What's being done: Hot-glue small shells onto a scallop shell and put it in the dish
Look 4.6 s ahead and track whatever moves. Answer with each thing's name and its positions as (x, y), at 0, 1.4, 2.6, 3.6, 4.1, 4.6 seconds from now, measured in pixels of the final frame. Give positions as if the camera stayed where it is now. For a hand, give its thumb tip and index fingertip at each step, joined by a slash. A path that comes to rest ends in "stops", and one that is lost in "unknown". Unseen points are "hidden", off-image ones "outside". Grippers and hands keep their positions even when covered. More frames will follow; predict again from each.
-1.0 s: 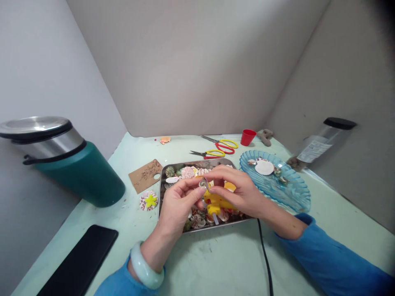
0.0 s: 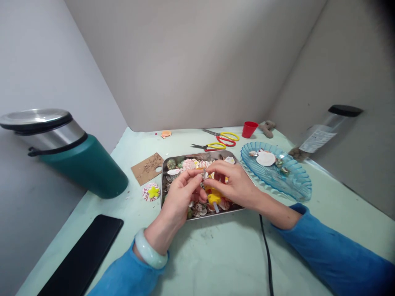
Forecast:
right hand: (205, 180)/(204, 177) (209, 179)/(202, 173) (209, 179)/(201, 174) (212, 180)/(210, 177) (216, 176)/(213, 180) (216, 177)/(210, 181)

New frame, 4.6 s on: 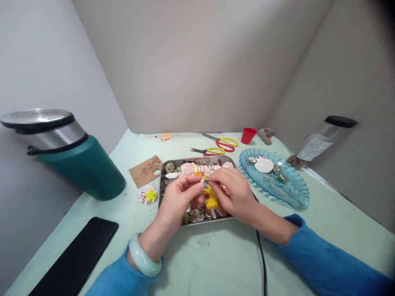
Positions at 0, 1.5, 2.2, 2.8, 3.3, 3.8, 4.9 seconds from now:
right hand: (214, 182)/(209, 186) (214, 183)/(209, 186) (213, 183)/(207, 182) (210, 186)/(205, 182) (206, 190)/(203, 179) (209, 185)/(206, 179) (208, 189)/(201, 180)

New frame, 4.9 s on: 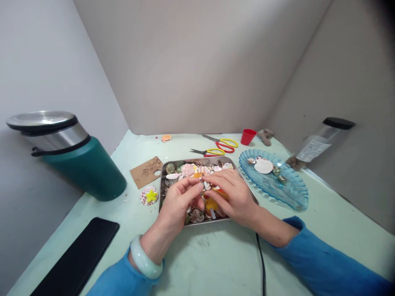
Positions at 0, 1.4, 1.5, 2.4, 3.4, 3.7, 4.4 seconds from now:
yellow hot glue gun: (212, 203) (212, 203) (212, 203) (233, 168) (232, 188) stops
small grey-white shell piece: (205, 183) (205, 185) (205, 184) (191, 176) stops
left hand: (206, 183)/(206, 184) (207, 185)/(201, 185) (207, 185)/(200, 185) (194, 176)/(191, 176) stops
right hand: (208, 189)/(202, 181) (208, 191)/(201, 180) (208, 191)/(201, 180) (232, 180)/(226, 172) (226, 204)/(220, 202) stops

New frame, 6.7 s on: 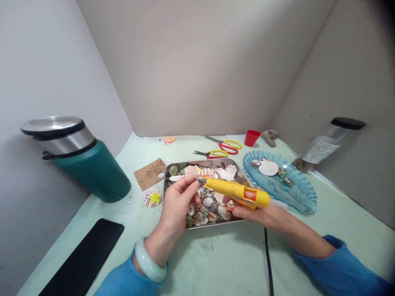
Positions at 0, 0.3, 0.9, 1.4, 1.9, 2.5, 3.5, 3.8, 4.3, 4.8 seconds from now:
yellow hot glue gun: (238, 192) (238, 193) (238, 193) (237, 193) (237, 193) (216, 199) (216, 204) stops
small grey-white shell piece: (198, 180) (196, 179) (195, 178) (195, 178) (195, 179) (196, 178) (206, 184) (207, 186) stops
left hand: (201, 180)/(199, 180) (199, 178)/(197, 178) (197, 178)/(197, 178) (200, 179)/(199, 179) (197, 178)/(197, 177) (198, 179)/(196, 177) (205, 184)/(201, 189) (207, 187)/(202, 192) stops
right hand: (229, 211)/(222, 204) (230, 211)/(222, 204) (230, 211)/(222, 204) (230, 211)/(222, 204) (229, 211)/(223, 203) (223, 206)/(219, 192) (213, 187)/(207, 179) (214, 188)/(208, 181) (213, 190)/(207, 184) (215, 192)/(207, 187)

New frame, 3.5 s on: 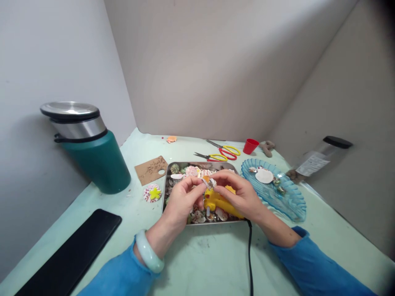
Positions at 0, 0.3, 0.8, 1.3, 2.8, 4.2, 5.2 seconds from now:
left hand: (209, 183)/(204, 187) (210, 186)/(204, 190) (210, 187)/(205, 190) (209, 189)/(206, 191) (214, 187)/(207, 184) (215, 189)/(210, 188) (213, 187)/(212, 181)
right hand: (215, 187)/(210, 179) (216, 188)/(211, 181) (215, 190)/(209, 183) (216, 191)/(210, 186) (217, 187)/(215, 184) (220, 188)/(212, 190) (223, 190)/(219, 189)

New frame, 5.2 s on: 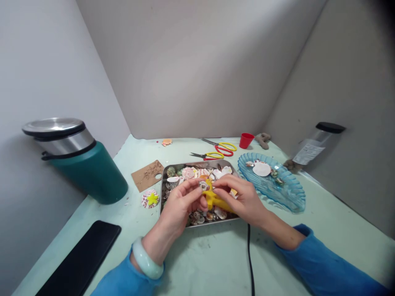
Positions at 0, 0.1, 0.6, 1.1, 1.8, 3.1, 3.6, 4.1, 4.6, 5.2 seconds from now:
small grey-white shell piece: (204, 186) (207, 188) (212, 189) (211, 191) (212, 192) (210, 189) (210, 193) (212, 192) (212, 194) (215, 192)
left hand: (207, 187)/(206, 181) (209, 188)/(209, 182) (211, 187)/(206, 188) (213, 191)/(206, 194) (212, 193)/(207, 194) (208, 187)/(207, 187) (214, 193)/(208, 191) (213, 190)/(212, 190) (214, 193)/(209, 193) (214, 195)/(211, 195)

